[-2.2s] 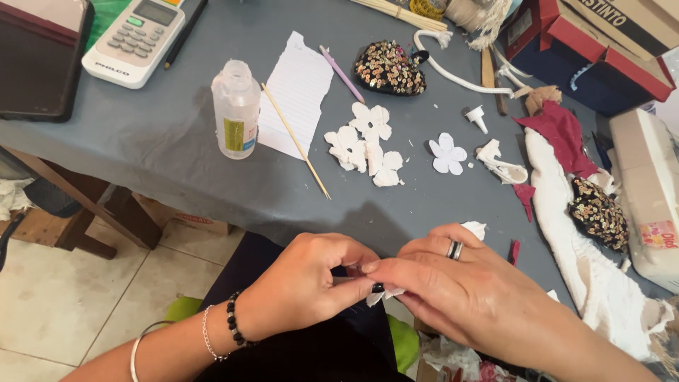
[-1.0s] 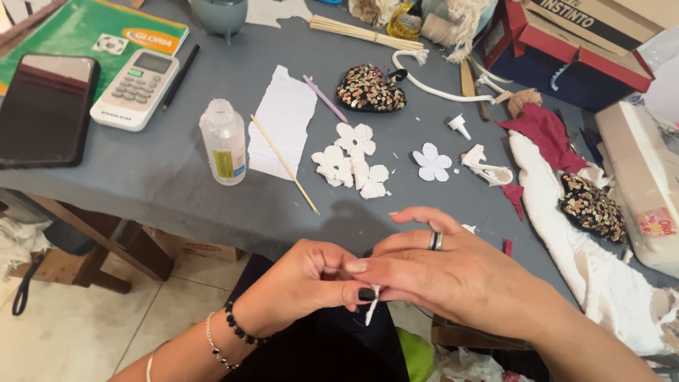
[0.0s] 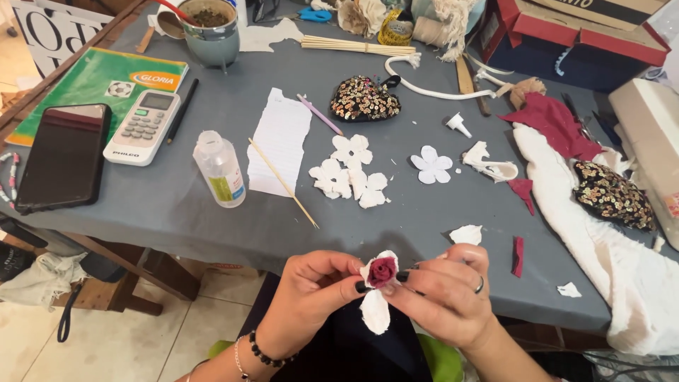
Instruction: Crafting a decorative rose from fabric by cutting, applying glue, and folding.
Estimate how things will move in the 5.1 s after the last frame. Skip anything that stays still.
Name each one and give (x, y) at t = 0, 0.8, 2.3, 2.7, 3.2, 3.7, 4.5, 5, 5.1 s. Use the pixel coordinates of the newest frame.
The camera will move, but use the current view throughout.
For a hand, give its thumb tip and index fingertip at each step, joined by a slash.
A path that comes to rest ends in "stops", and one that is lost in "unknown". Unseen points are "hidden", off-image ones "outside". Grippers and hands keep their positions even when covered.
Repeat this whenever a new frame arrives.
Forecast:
burgundy fabric rose with white petals: (380, 278) (383, 266) (377, 292) (375, 302) (375, 300) (367, 305) (359, 320) (358, 306) (359, 306)
left hand: (367, 282)/(366, 278) (366, 290)/(365, 275) (346, 286)/(358, 281) (349, 287)/(342, 281) (349, 301)/(354, 282) (349, 307)/(353, 284) (341, 307)/(347, 306) (334, 293)/(342, 295) (338, 293)/(343, 295)
right hand: (394, 273)/(386, 285) (378, 284)/(394, 283) (371, 300)/(411, 269) (361, 307)/(399, 286) (370, 308)/(400, 285) (372, 304)/(388, 290) (364, 307)/(388, 291) (381, 299)/(367, 287) (377, 293)/(369, 294)

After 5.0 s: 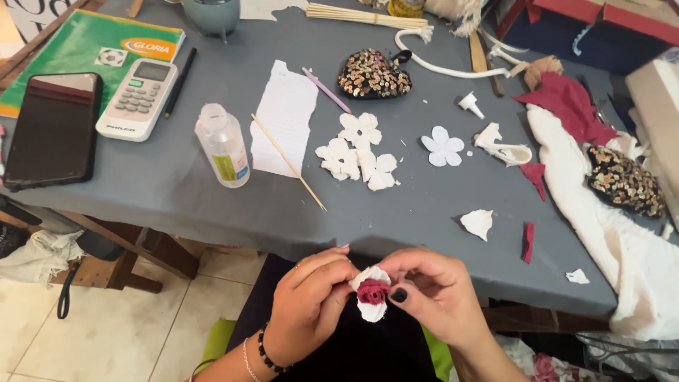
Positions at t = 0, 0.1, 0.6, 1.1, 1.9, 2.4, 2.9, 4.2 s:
burgundy fabric rose with white petals: (371, 293) (372, 293) (373, 304) (383, 316) (370, 296) (360, 273) (369, 269) (349, 258)
left hand: (346, 279)/(355, 281) (350, 279)/(356, 281) (354, 286)/(362, 287) (363, 300)/(367, 300) (346, 279)/(349, 279) (347, 270)/(347, 257) (358, 273)/(361, 261) (350, 271)/(350, 260)
right hand: (396, 286)/(381, 273) (391, 280)/(382, 280) (410, 276)/(385, 267) (400, 269)/(385, 276) (437, 289)/(401, 285) (376, 300)/(375, 283) (377, 277)/(375, 267) (364, 300)/(391, 267)

